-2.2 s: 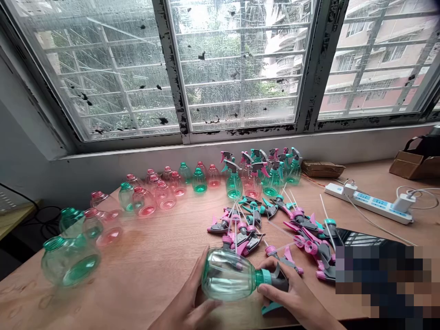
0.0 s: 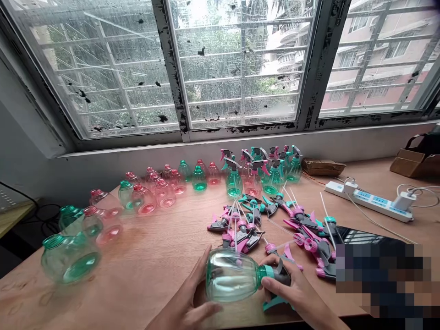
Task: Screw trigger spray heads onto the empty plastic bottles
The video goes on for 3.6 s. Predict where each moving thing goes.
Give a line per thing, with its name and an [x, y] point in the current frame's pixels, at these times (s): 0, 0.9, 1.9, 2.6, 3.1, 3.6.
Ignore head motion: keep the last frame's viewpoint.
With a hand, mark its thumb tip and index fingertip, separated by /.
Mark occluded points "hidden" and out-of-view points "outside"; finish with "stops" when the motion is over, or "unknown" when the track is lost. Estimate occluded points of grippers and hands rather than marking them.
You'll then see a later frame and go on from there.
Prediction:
clear green spray bottle with grey and teal trigger head: [240, 276] [238, 276] [236, 285] [234, 289] [233, 281] [323, 179]
left hand: [216, 299]/[209, 248] [217, 301]/[211, 249] [218, 317]/[217, 253] [220, 329]/[212, 261] [219, 315]/[207, 251] [218, 298]/[215, 252]
right hand: [262, 280]/[261, 274] [262, 285]/[264, 282] [263, 305]/[261, 285] [261, 312]/[258, 288] [269, 301]/[268, 281] [346, 195]/[359, 190]

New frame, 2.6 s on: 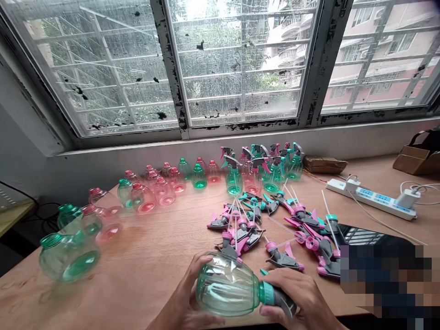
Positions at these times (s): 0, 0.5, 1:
clear green spray bottle with grey and teal trigger head: [234, 288] [233, 280] [325, 177]
left hand: [219, 328]/[212, 260] [218, 314]/[206, 249] [217, 297]/[215, 251]
right hand: [262, 312]/[258, 287] [270, 300]/[269, 280] [348, 193]/[362, 187]

